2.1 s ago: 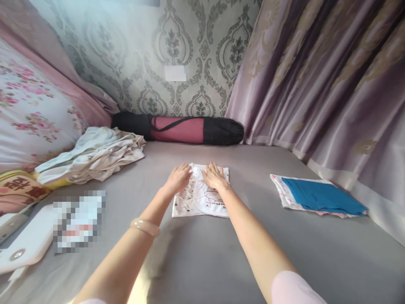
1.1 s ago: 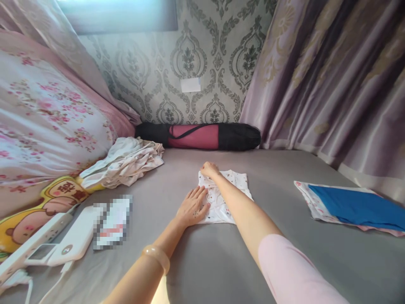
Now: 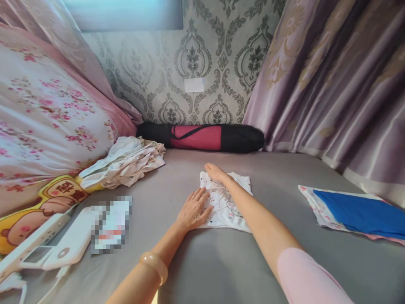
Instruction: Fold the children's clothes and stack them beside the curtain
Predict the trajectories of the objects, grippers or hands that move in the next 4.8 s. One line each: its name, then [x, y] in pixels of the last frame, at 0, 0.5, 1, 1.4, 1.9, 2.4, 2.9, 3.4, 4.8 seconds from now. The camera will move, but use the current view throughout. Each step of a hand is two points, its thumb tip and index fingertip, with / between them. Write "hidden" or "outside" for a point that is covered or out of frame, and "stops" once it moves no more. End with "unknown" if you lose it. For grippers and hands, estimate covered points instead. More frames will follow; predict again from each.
left hand: [212, 208]/[210, 194] [211, 207]/[210, 194] [211, 207]/[207, 192] [209, 207]/[206, 192] [209, 207]/[206, 193] [210, 207]/[206, 193] [210, 207]/[207, 193] [210, 207]/[208, 193] [202, 219]/[205, 214]
right hand: [205, 167]/[203, 170] [203, 183]/[201, 175] [210, 179]/[207, 172] [204, 185]/[201, 177] [228, 178]/[227, 171] [230, 183]/[228, 176] [216, 189]/[212, 181] [233, 184]/[230, 177] [262, 226]/[252, 224]

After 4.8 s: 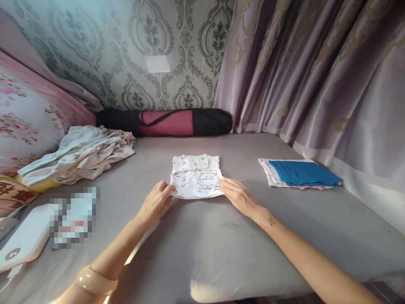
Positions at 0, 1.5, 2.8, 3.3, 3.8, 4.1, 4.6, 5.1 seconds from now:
left hand: [172, 195]/[176, 191] [175, 168]/[175, 170] [196, 181]/[195, 172] [193, 180]/[191, 171] [188, 179]/[187, 171] [184, 177]/[181, 169] [178, 174]/[178, 168] [176, 173]/[178, 169]
right hand: [224, 192]/[217, 192] [217, 166]/[217, 167] [199, 182]/[195, 171] [202, 179]/[201, 169] [206, 176]/[207, 167] [212, 175]/[214, 166] [210, 173]/[210, 163] [203, 172]/[204, 164]

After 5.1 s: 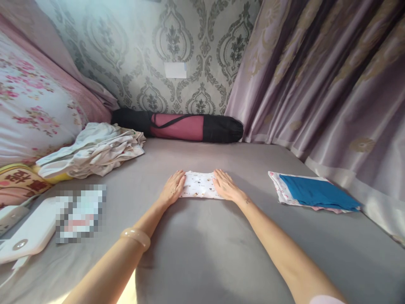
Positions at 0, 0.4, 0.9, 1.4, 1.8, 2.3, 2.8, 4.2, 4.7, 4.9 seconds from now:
white patterned child's shirt: [199, 185] [199, 185] [199, 185] [199, 185] [199, 185] [199, 185] [199, 185] [204, 186] [206, 171] [207, 177]
left hand: [184, 178]/[185, 173] [184, 179]/[185, 174] [179, 174]/[182, 170] [172, 171]/[177, 168] [174, 172]/[178, 168] [195, 183]/[197, 173] [200, 185]/[202, 178] [184, 177]/[184, 175] [185, 163]/[185, 157] [179, 174]/[181, 172]
right hand: [211, 180]/[212, 172] [195, 186]/[194, 176] [184, 183]/[185, 174] [177, 181]/[180, 170] [172, 183]/[176, 172] [206, 184]/[206, 173] [206, 187]/[205, 177] [227, 180]/[223, 177] [233, 169]/[230, 167] [237, 180]/[230, 180]

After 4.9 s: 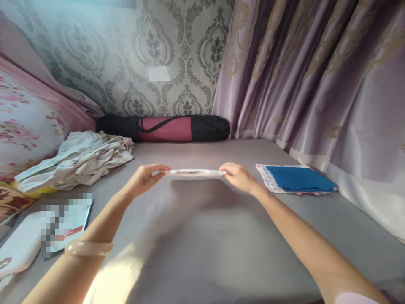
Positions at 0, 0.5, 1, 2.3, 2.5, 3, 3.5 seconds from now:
white patterned child's shirt: [195, 174] [193, 193] stops
left hand: [167, 174]/[170, 172] [161, 208]/[173, 205] [190, 190]/[191, 179] [187, 189]/[186, 179] [185, 187]/[183, 178] [183, 187]/[180, 179] [177, 188]/[174, 179]
right hand: [224, 174]/[218, 175] [228, 198]/[218, 202] [192, 192]/[190, 178] [197, 191]/[195, 179] [200, 189]/[197, 177] [202, 189]/[200, 178] [207, 188]/[205, 178]

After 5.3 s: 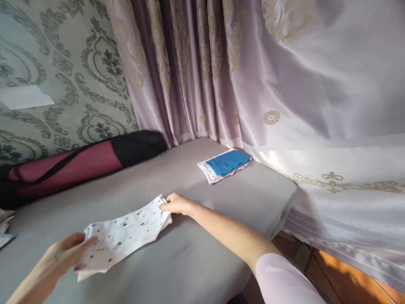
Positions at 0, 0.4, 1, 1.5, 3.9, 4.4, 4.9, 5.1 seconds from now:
white patterned child's shirt: [123, 236] [184, 186] [226, 158] [223, 160] [194, 170] stops
right hand: [162, 210]/[166, 209] [206, 176]/[207, 180] [241, 152]/[237, 151] [230, 152]/[230, 149] [179, 212]/[177, 199] stops

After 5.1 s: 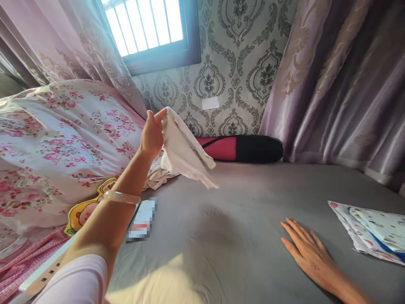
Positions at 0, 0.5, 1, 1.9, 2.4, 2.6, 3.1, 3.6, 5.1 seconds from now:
crumpled white child's garment: [182, 150] [212, 190] [226, 216] [217, 213] [224, 210] [228, 202] [231, 208] [232, 209] [245, 210]
left hand: [148, 108]/[170, 111] [217, 157]/[215, 148] [241, 189]/[239, 184] [218, 177]/[217, 176] [228, 183]/[225, 183] [225, 179]/[226, 184] [231, 182]/[234, 186] [233, 186]/[233, 176] [233, 214]/[235, 206]
right hand: [284, 242]/[280, 225] [261, 203]/[254, 197] [229, 196]/[225, 193] [226, 196]/[229, 202] [243, 182]/[241, 183] [252, 176]/[248, 171] [249, 184]/[243, 182] [255, 201]/[247, 199] [270, 174]/[268, 174]

